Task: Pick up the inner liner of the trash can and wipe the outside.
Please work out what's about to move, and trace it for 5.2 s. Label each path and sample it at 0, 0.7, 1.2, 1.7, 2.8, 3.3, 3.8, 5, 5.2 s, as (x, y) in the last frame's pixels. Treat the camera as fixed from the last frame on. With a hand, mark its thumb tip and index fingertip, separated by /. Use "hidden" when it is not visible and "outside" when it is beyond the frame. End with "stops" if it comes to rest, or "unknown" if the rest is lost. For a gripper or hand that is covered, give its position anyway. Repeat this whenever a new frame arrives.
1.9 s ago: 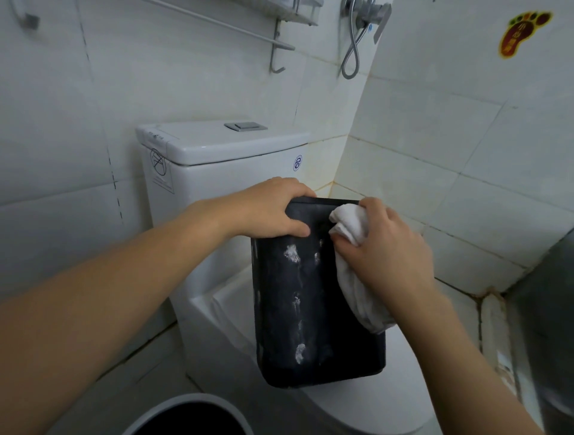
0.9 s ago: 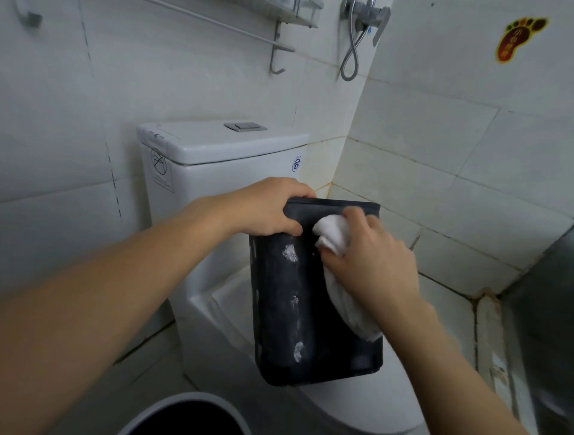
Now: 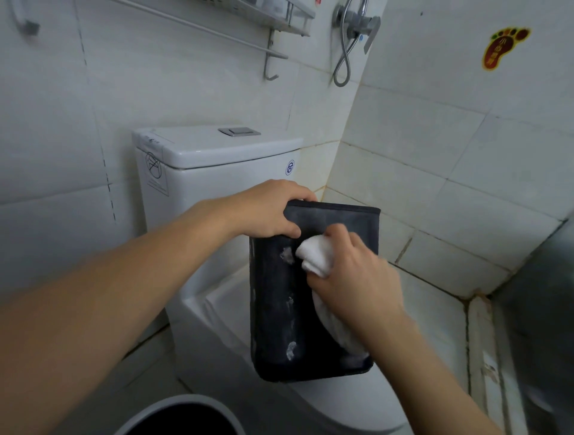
white cloth: (327, 287) (342, 260) (342, 261) (338, 262) (331, 279) (333, 281) (336, 275) (328, 273) (325, 272)
left hand: (300, 232)/(316, 204) (300, 232)/(315, 199) (300, 232)/(316, 201) (301, 234)/(317, 203) (292, 228)/(301, 202) (295, 228)/(306, 204) (296, 227)/(307, 203) (271, 251)/(297, 197) (272, 250)/(300, 198)
right hand: (310, 262)/(328, 235) (324, 221)/(356, 212) (326, 251)/(354, 215) (328, 260)/(346, 220) (321, 276)/(328, 229) (321, 278)/(323, 234) (326, 273)/(329, 230) (318, 271)/(327, 221) (314, 275)/(321, 221)

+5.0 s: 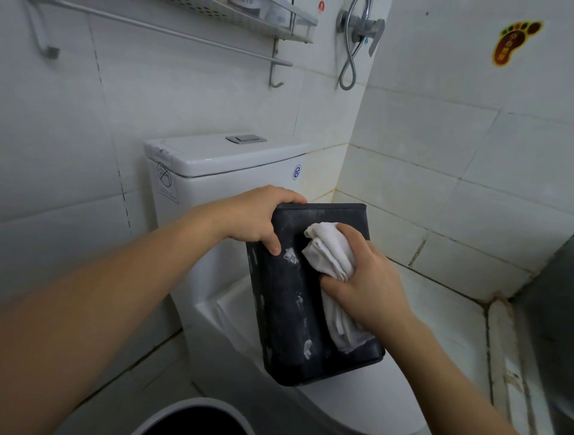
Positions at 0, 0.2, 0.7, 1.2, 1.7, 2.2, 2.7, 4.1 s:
black rectangular trash can liner: (316, 294) (316, 294) (310, 293) (308, 292) (304, 291) (305, 292) (306, 291) (307, 287)
white cloth: (335, 276) (331, 276) (311, 268) (305, 252) (303, 249) (301, 248) (299, 247) (320, 273)
left hand: (277, 255)/(303, 202) (278, 254)/(306, 202) (273, 254)/(302, 208) (272, 255)/(301, 207) (270, 254)/(296, 202) (272, 254)/(299, 203) (273, 256)/(301, 210) (284, 274)/(293, 199)
right hand: (324, 274)/(332, 225) (320, 278)/(326, 224) (306, 268)/(305, 223) (308, 255)/(309, 215) (300, 246)/(298, 209) (305, 249)/(303, 213) (305, 245)/(300, 210) (324, 279)/(316, 240)

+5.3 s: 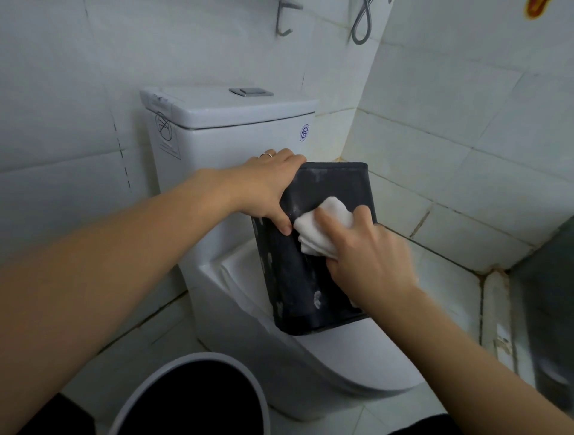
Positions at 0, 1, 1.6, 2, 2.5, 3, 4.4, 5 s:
white cloth: (325, 231) (322, 210) (327, 201) (312, 208) (315, 207) (349, 248) (336, 319) (359, 309)
left hand: (291, 236)/(302, 167) (290, 236)/(301, 165) (292, 237)/(304, 165) (290, 239)/(300, 165) (290, 239)/(300, 169) (301, 238)/(321, 160) (312, 246)/(319, 165) (311, 246)/(317, 165)
right hand: (341, 259)/(328, 223) (339, 231)/(327, 206) (347, 212)/(333, 193) (335, 223)/(321, 208) (339, 216)/(329, 210) (353, 254)/(343, 219) (325, 332)/(330, 287) (342, 307)/(357, 267)

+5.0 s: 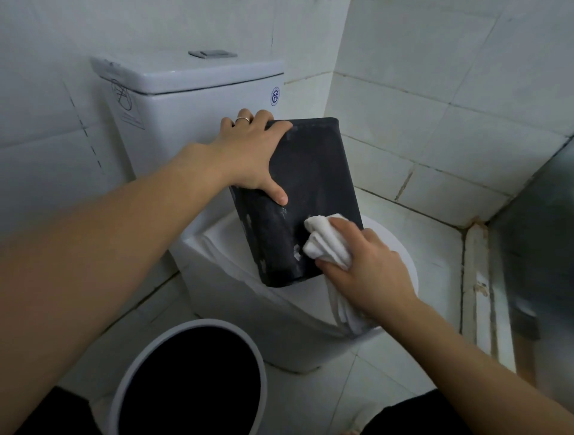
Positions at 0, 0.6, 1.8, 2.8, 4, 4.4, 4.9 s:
white cloth: (334, 257) (304, 284) (310, 297) (304, 287) (310, 311) (305, 278) (305, 273)
right hand: (318, 256)/(330, 219) (304, 301)/(295, 256) (302, 310)/(291, 267) (298, 298)/(287, 250) (309, 331)/(294, 274) (295, 288)/(291, 236) (296, 282)/(292, 231)

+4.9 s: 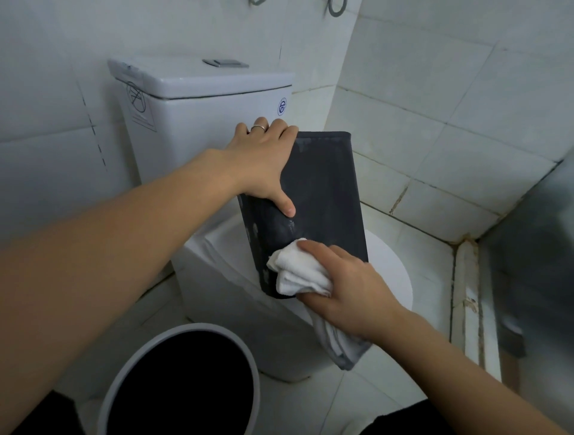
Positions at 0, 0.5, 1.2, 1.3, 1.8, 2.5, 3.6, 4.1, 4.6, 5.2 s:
black rectangular trash can liner: (303, 213) (298, 213) (297, 213) (297, 214) (297, 213) (299, 213) (307, 205) (307, 206) (320, 205) (318, 204)
white cloth: (308, 282) (317, 285) (305, 257) (306, 260) (305, 256) (323, 275) (359, 225) (385, 228) (396, 233) (383, 168)
left hand: (296, 217)/(290, 134) (273, 190)/(289, 136) (276, 191)/(294, 137) (275, 190)/(293, 136) (275, 192)/(294, 137) (276, 187)/(298, 131) (305, 164)/(321, 140) (369, 141)/(381, 109) (355, 127)/(367, 134) (358, 127)/(377, 126)
right hand: (298, 290)/(297, 240) (306, 295)/(304, 244) (292, 263)/(288, 219) (296, 269)/(289, 224) (295, 262)/(291, 218) (313, 282)/(306, 237) (346, 207)/(352, 179) (369, 206)/(376, 178) (381, 212)/(388, 182) (370, 160)/(387, 124)

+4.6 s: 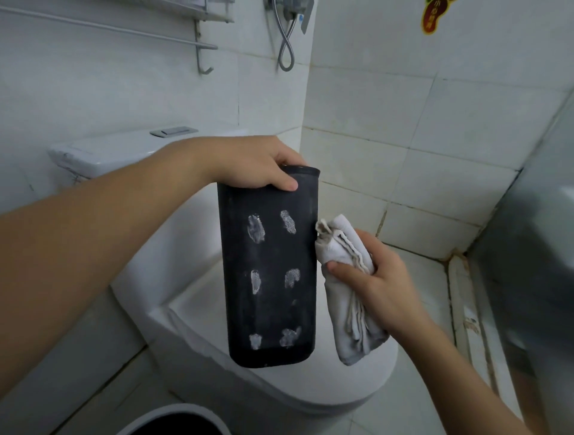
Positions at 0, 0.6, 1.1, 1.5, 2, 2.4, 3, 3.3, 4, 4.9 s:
white cloth: (349, 286) (323, 222) (325, 223) (324, 235) (327, 232) (317, 227) (331, 226) (303, 234) (328, 223) (330, 214)
left hand: (291, 185)/(305, 189) (295, 184)/(314, 179) (290, 183)/(306, 170) (287, 178)/(305, 161) (281, 182)/(307, 162) (279, 182)/(307, 162) (283, 182)/(311, 164) (276, 182)/(304, 163) (280, 181)/(306, 162) (285, 183)/(310, 165)
right hand: (332, 265)/(333, 234) (307, 217)/(321, 178) (319, 220)/(324, 181) (307, 228)/(318, 184) (314, 224)/(316, 186) (313, 238)/(310, 200) (325, 239)/(322, 204) (307, 256)/(296, 217) (328, 240)/(324, 204) (323, 222)/(324, 189)

